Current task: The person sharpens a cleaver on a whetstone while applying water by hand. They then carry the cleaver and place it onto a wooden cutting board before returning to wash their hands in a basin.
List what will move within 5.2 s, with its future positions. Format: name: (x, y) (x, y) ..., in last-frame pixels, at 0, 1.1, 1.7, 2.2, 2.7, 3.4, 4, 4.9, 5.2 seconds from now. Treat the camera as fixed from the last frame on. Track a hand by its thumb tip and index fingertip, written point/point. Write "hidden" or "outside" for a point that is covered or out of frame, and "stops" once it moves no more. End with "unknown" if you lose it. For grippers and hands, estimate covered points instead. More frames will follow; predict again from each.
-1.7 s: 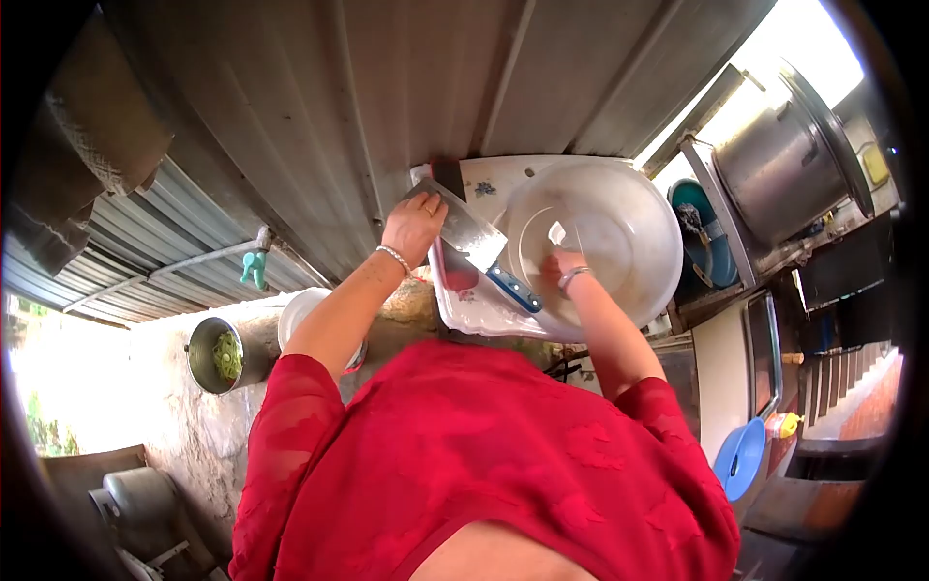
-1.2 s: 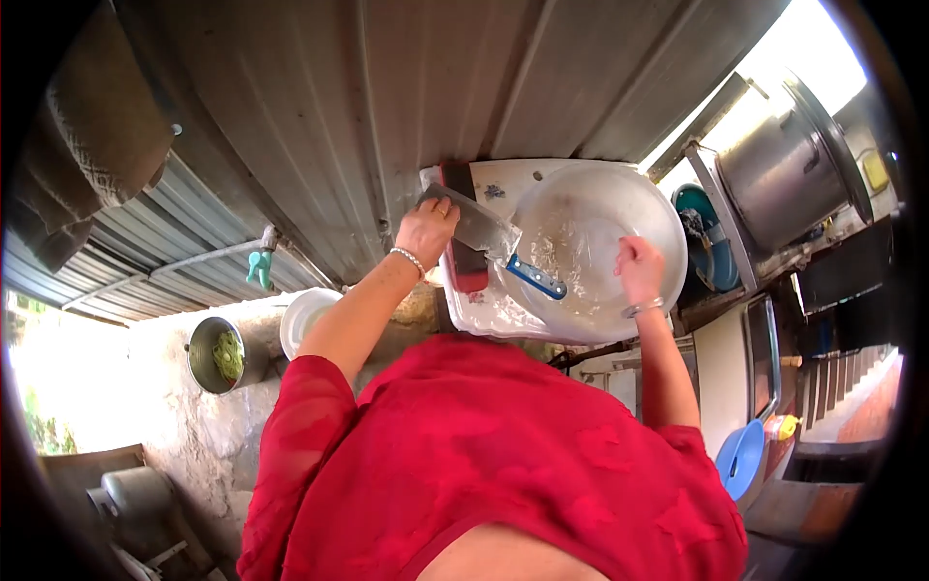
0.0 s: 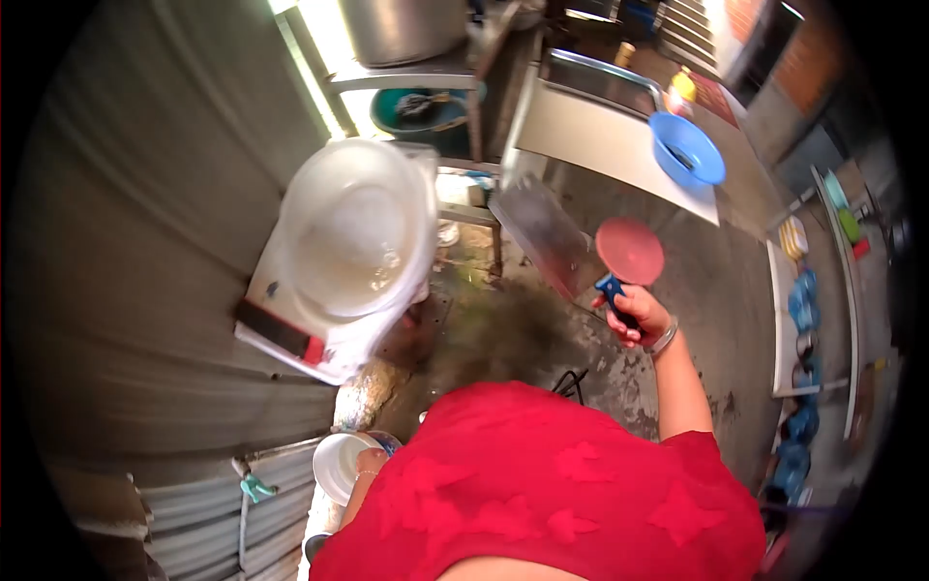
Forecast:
blue-handled cleaver: (556, 250) (781, 282) (803, 408) (835, 402) (851, 375) (871, 394) hidden hidden (878, 386)
left hand: (383, 454)/(381, 453) (516, 299)/(513, 300) (615, 304)/(613, 305) (621, 321)/(615, 321) (685, 309)/(683, 313) (762, 328)/(758, 329) (749, 319)/(745, 320) (786, 335)/(785, 337) (790, 338)/(788, 341)
right hand: (619, 295)/(598, 306) (775, 345)/(760, 336) (788, 440)/(779, 438) (819, 437)/(810, 431) (841, 408)/(835, 405) (860, 412)/(860, 413) (872, 383)/(875, 383) (875, 377)/(876, 378) (871, 387)/(871, 389)

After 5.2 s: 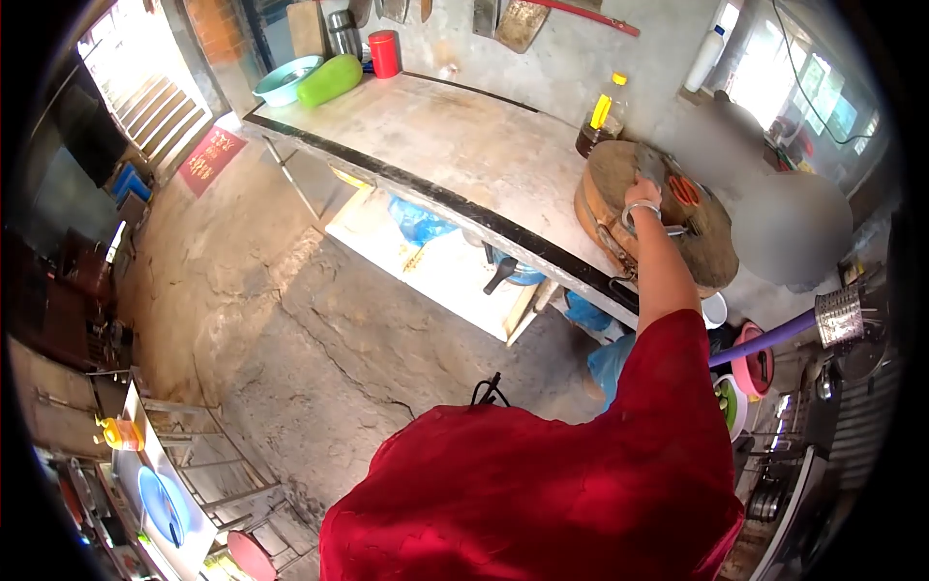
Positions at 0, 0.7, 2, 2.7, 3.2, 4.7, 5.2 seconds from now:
blue-handled cleaver: (649, 167) (637, 185) hidden hidden hidden hidden hidden
left hand: (360, 478)/(363, 483) (374, 538)/(379, 541) (445, 571)/(447, 569) outside outside unknown
right hand: (633, 183)/(637, 178) (450, 336)/(445, 334) (246, 458)/(247, 459) (186, 533)/(188, 534) (166, 525)/(166, 515) unknown

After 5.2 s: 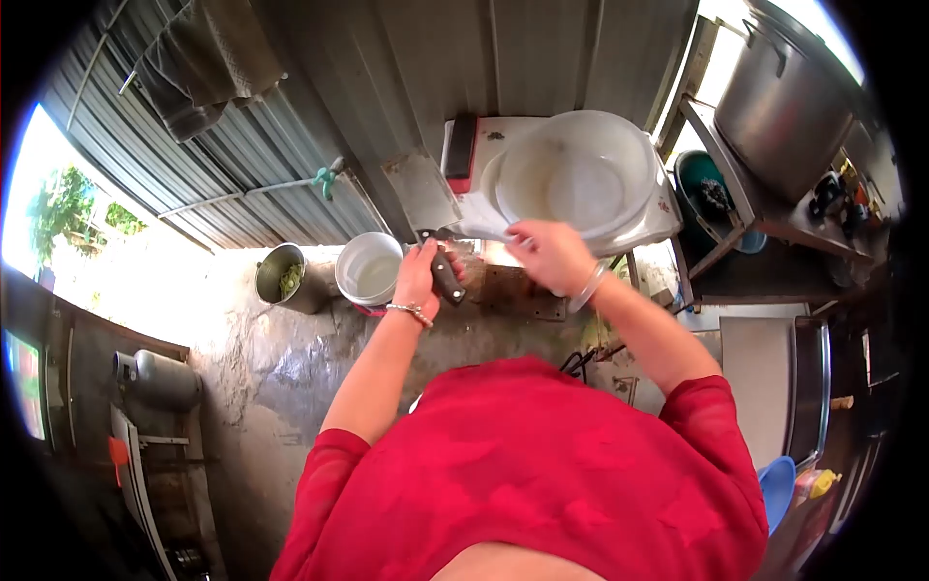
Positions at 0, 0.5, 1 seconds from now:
black-handled cleaver: (425, 208) (440, 152) (443, 154)
left hand: (430, 237)/(442, 249) (435, 177)/(435, 186) (436, 180)/(436, 187)
right hand: (508, 249)/(512, 240) (545, 165)/(549, 169) (504, 134)/(499, 139)

